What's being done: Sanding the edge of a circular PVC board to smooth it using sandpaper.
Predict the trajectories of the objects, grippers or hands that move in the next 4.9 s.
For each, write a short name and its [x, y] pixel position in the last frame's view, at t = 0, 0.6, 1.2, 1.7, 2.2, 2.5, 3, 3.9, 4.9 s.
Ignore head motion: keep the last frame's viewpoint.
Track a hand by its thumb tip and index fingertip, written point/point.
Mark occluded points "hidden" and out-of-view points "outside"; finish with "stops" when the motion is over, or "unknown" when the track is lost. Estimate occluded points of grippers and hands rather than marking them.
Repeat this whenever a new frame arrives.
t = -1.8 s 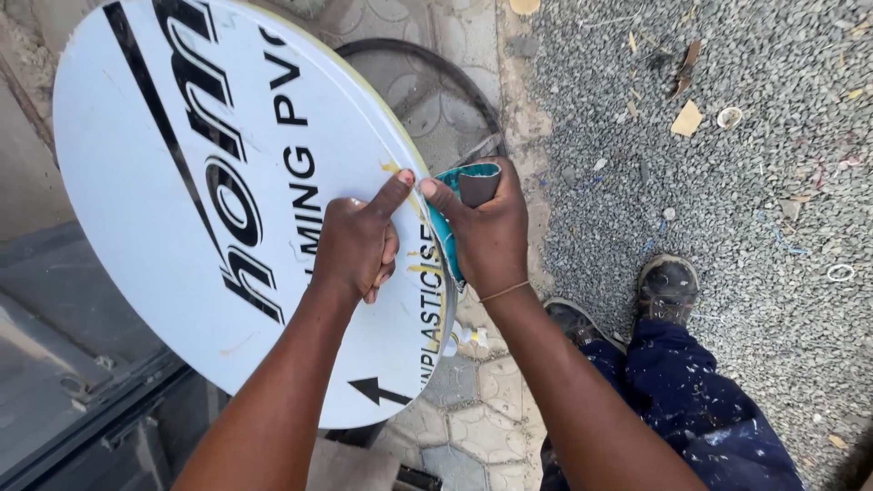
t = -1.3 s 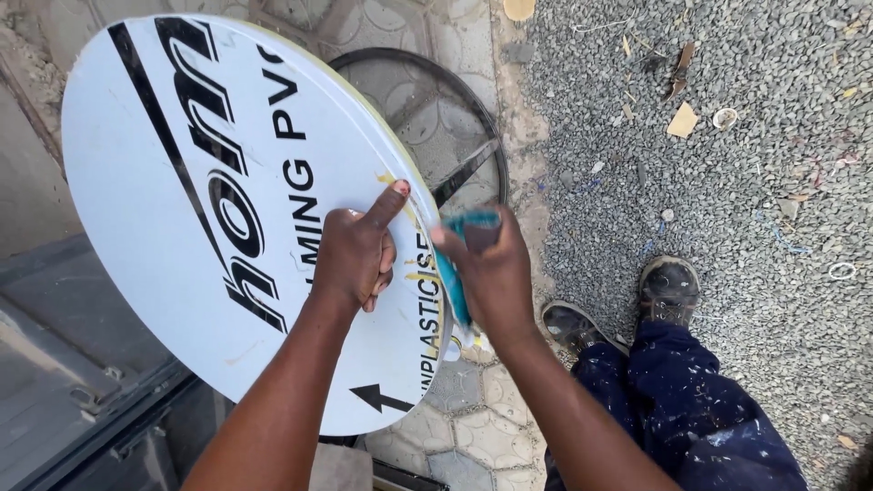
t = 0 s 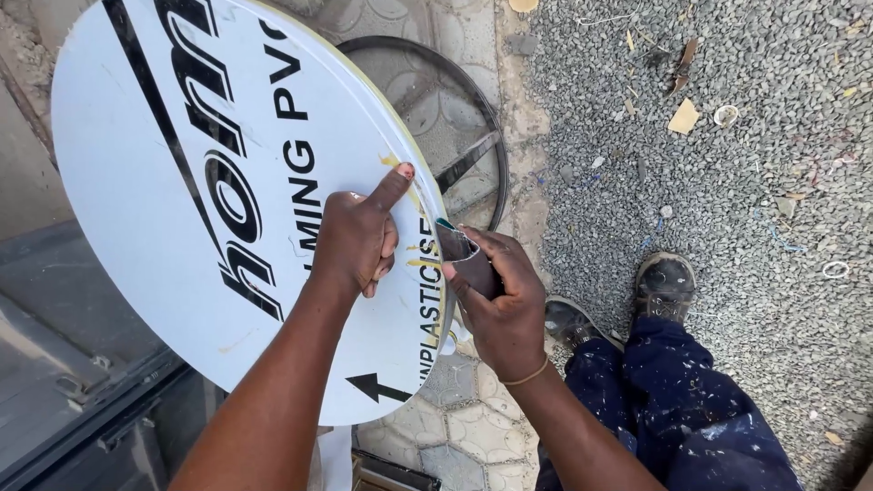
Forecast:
folded dark sandpaper with teal backing: [468, 262] [463, 234] [467, 270] [460, 260] [466, 295] [459, 281] [447, 242] [442, 230] [442, 245]
left hand: [401, 166]/[389, 257] [406, 168]/[393, 255] [406, 166]/[395, 253] [404, 166]/[393, 255] [403, 162]/[391, 255] [385, 152]/[390, 250] [379, 147]/[386, 244] [382, 142]/[384, 244] [377, 148]/[381, 247]
right hand: [444, 267]/[463, 224] [445, 240]/[457, 212] [448, 264]/[457, 233] [439, 259]/[451, 225] [445, 288]/[451, 249] [443, 283]/[442, 243] [437, 247]/[446, 210] [432, 240]/[426, 195] [433, 255]/[433, 214]

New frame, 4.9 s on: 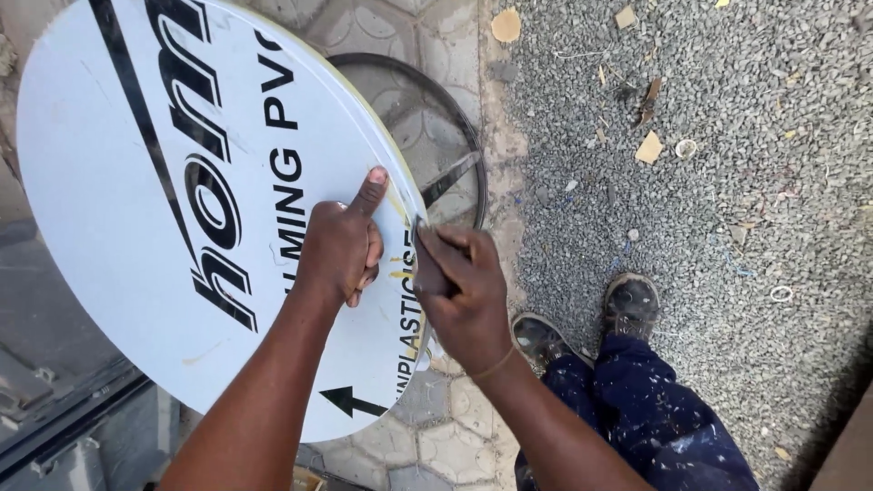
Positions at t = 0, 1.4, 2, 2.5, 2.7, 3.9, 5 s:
folded dark sandpaper with teal backing: [431, 266] [441, 368] [419, 367] [403, 331] [436, 362] [489, 298] [445, 199]
left hand: [371, 169]/[371, 266] [379, 173]/[367, 264] [378, 173]/[367, 262] [372, 172]/[365, 263] [378, 174]/[368, 265] [404, 171]/[389, 254] [369, 151]/[365, 176]
right hand: [421, 276]/[424, 236] [451, 401]/[431, 343] [430, 397]/[432, 366] [412, 358]/[415, 325] [440, 390]/[433, 361] [467, 311]/[497, 252] [411, 202]/[461, 159]

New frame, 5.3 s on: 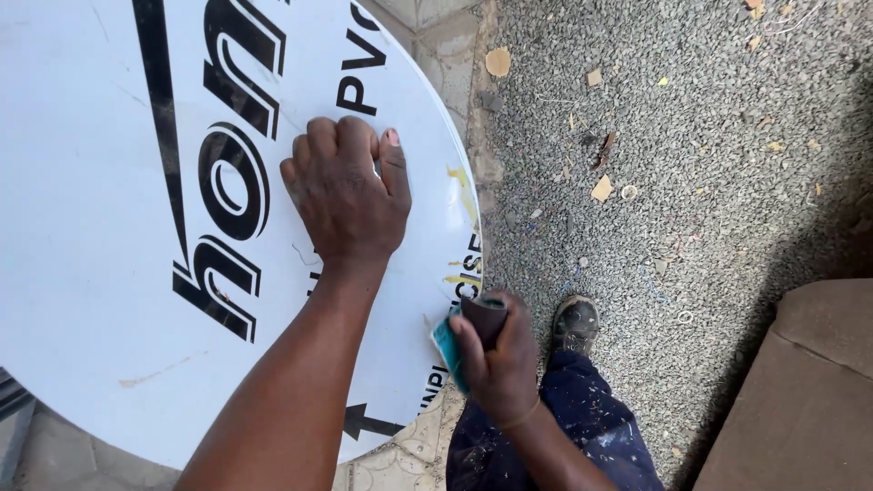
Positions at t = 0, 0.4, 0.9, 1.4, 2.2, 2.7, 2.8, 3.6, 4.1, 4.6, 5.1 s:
folded dark sandpaper with teal backing: [469, 334] [470, 248] [459, 134] [511, 292] [460, 105] [476, 140] [477, 145] [548, 296] [563, 308] [491, 248] [500, 230]
left hand: [385, 134]/[373, 156] [384, 136]/[377, 158] [387, 134]/[381, 156] [392, 136]/[385, 155] [388, 141]/[382, 160] [387, 132]/[379, 150] [391, 135]/[382, 155] [380, 133]/[360, 158] [373, 138]/[349, 158] [370, 135]/[347, 154] [388, 124]/[339, 138]
right hand: [453, 315]/[485, 292] [444, 235]/[492, 205] [437, 126]/[490, 87] [502, 280]/[532, 260] [441, 93]/[471, 89] [463, 121]/[487, 128] [467, 127]/[481, 129] [568, 265]/[520, 252] [562, 263]/[558, 258] [476, 240]/[481, 230] [476, 218]/[478, 206]

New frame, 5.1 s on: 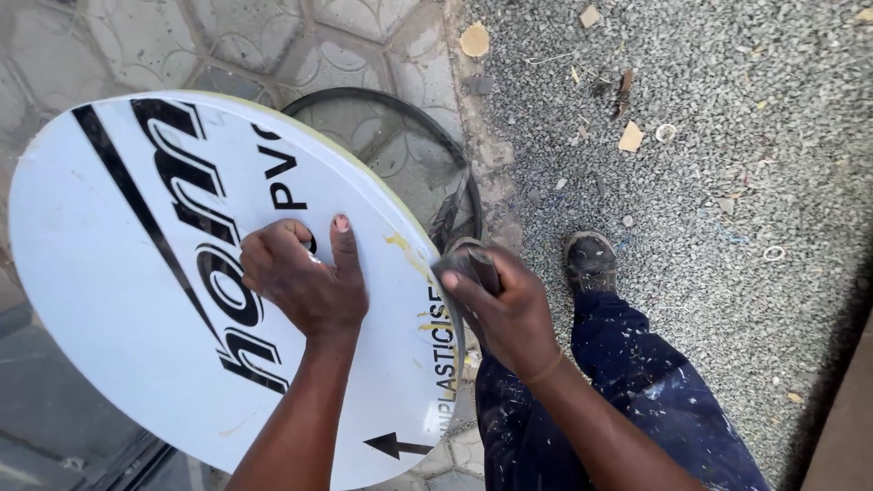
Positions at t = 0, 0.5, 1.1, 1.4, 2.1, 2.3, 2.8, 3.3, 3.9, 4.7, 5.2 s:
folded dark sandpaper with teal backing: [467, 276] [465, 272] [470, 290] [452, 269] [474, 316] [450, 358] [446, 363] [451, 348] [451, 360] [470, 292] [456, 275]
right hand: [437, 276]/[446, 253] [436, 269]/[446, 251] [441, 289]/[448, 268] [424, 273]/[434, 243] [441, 325]/[459, 282] [427, 378]/[438, 356] [424, 385]/[429, 356] [433, 380]/[433, 349] [431, 389]/[437, 361] [442, 302]/[455, 276] [441, 264]/[435, 254]

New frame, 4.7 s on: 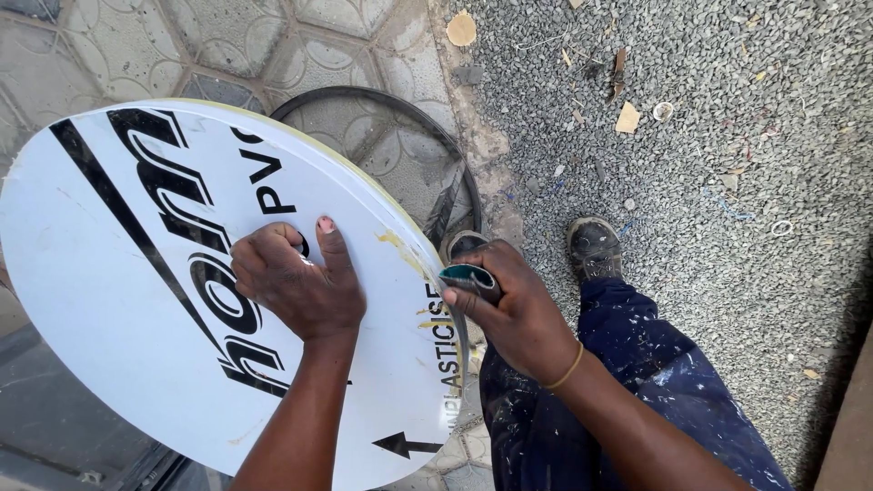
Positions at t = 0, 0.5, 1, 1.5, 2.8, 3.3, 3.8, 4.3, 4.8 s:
folded dark sandpaper with teal backing: [471, 285] [454, 269] [469, 287] [458, 269] [457, 261] [443, 235] [457, 266] [445, 265] [480, 285]
right hand: [442, 297]/[454, 270] [438, 259]/[431, 249] [444, 272]/[440, 263] [440, 256]/[435, 252] [437, 250]/[435, 253] [425, 236]/[429, 238] [433, 256]/[432, 253] [424, 257]/[426, 246] [505, 227]/[466, 227]

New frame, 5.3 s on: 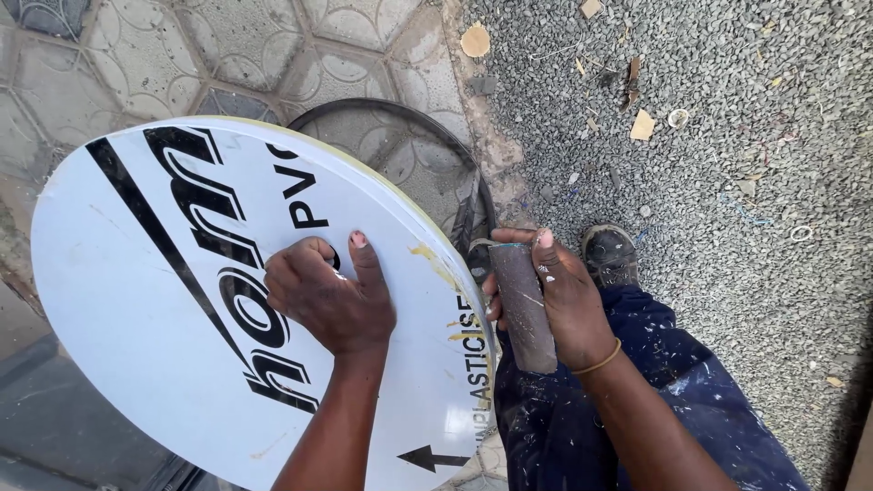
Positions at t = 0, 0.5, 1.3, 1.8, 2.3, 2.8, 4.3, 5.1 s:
folded dark sandpaper with teal backing: [522, 306] [507, 292] [503, 308] [502, 306] [491, 285] [480, 278] [490, 302] [489, 309]
right hand: [545, 234]/[498, 235] [493, 269]/[491, 270] [466, 276]/[487, 283] [458, 280]/[483, 277] [451, 265]/[483, 264] [445, 256]/[471, 253] [449, 275]/[475, 271] [452, 277]/[478, 284]

